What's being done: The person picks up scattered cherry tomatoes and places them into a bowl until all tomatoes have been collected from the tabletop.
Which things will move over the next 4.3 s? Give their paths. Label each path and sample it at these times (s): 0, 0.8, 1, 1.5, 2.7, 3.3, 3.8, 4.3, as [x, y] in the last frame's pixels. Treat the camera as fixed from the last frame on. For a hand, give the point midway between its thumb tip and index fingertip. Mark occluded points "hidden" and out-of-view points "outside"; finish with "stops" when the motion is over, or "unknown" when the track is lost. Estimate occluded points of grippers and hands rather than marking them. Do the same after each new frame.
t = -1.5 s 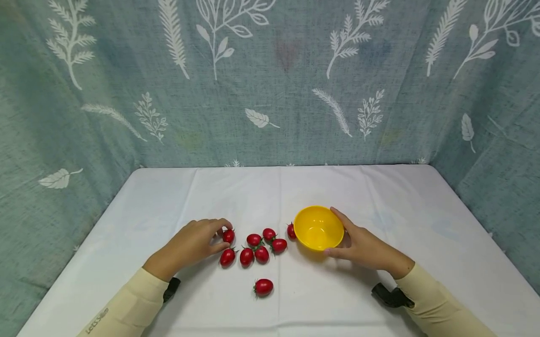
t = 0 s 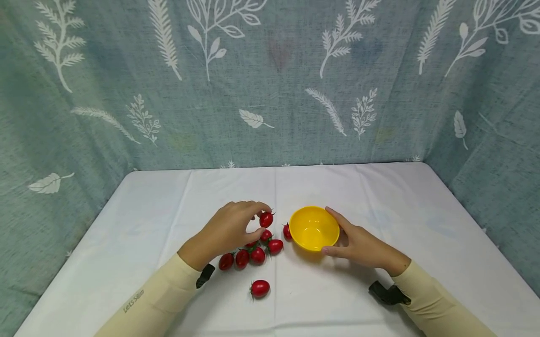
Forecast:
red cherry tomato: [266, 219] [303, 221] [305, 221] [308, 224] [307, 235] stops
left hand: [257, 222] [294, 223] [295, 223] [300, 227] [298, 225] [267, 216] [240, 232] [238, 240]

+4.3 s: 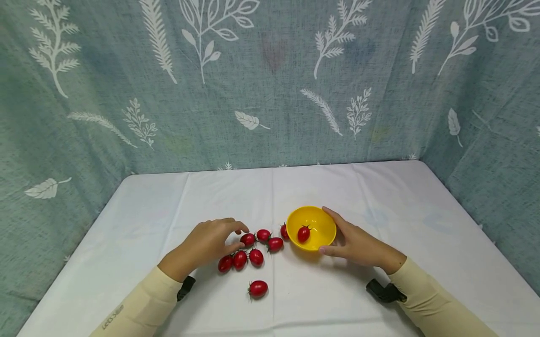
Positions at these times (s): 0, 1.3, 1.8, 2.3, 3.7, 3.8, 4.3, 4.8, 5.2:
red cherry tomato: [247, 240] [248, 235] [261, 228] [276, 221] [299, 220] [300, 220] [304, 221] stops
left hand: [235, 241] [240, 237] [251, 229] [267, 224] [291, 222] [292, 222] [295, 223] [297, 227] [297, 228]

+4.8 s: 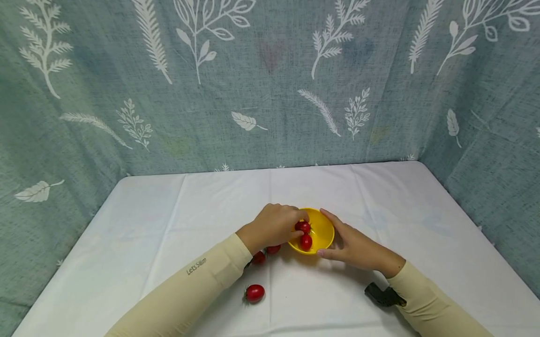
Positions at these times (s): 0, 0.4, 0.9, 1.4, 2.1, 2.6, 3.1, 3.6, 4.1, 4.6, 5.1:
red cherry tomato: [222, 269] [222, 269] [222, 269] [222, 269] [222, 269] [222, 269] [222, 269] [222, 266] [224, 265] [226, 264] [226, 256]
left hand: [295, 229] [295, 231] [291, 228] [277, 233] [243, 242] [224, 254] [213, 265] [214, 266] [216, 264] [219, 265] [219, 257]

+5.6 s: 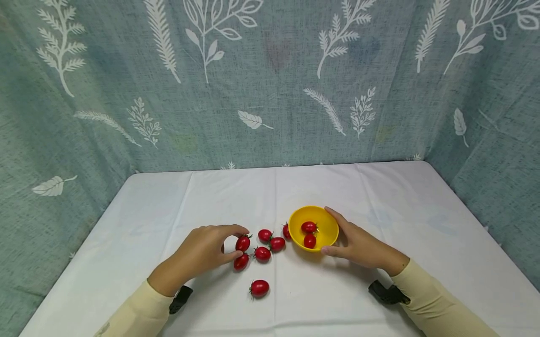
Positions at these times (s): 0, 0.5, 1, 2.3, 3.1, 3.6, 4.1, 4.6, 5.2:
red cherry tomato: [243, 243] [255, 237] [268, 228] [302, 221] [303, 223] [305, 226] stops
left hand: [235, 245] [247, 238] [260, 229] [293, 222] [296, 224] [298, 227] [297, 225] [278, 224] [245, 236]

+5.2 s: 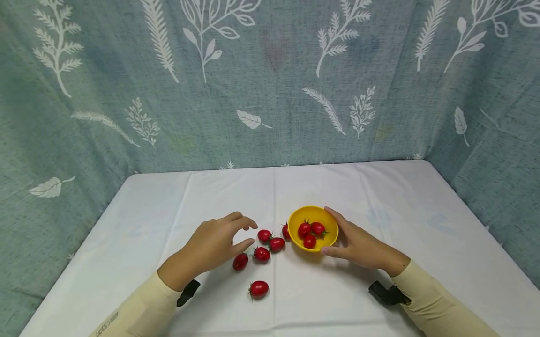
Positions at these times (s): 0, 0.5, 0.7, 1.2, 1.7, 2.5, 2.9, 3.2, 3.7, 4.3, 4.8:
red cherry tomato: [240, 261] [240, 261] [240, 261] [241, 261] [241, 262] [241, 261] [244, 248] [251, 242] [268, 234] [289, 221] [299, 219]
left hand: [244, 236] [235, 254] [234, 260] [234, 264] [235, 264] [234, 264] [237, 251] [244, 244] [260, 237] [281, 224] [291, 222]

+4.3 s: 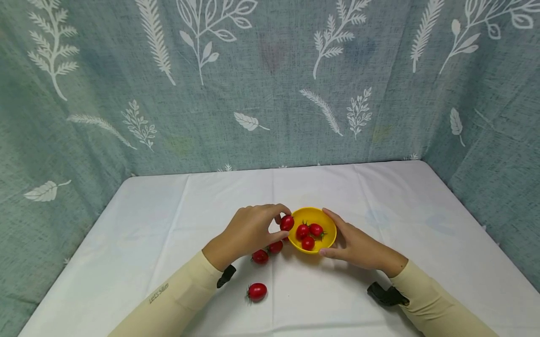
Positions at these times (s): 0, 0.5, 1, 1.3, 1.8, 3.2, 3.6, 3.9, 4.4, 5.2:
red cherry tomato: [287, 223] [297, 221] [302, 223] [302, 223] [302, 224] [294, 228] stops
left hand: [279, 226] [288, 223] [294, 224] [295, 225] [295, 226] [260, 230] [255, 237] stops

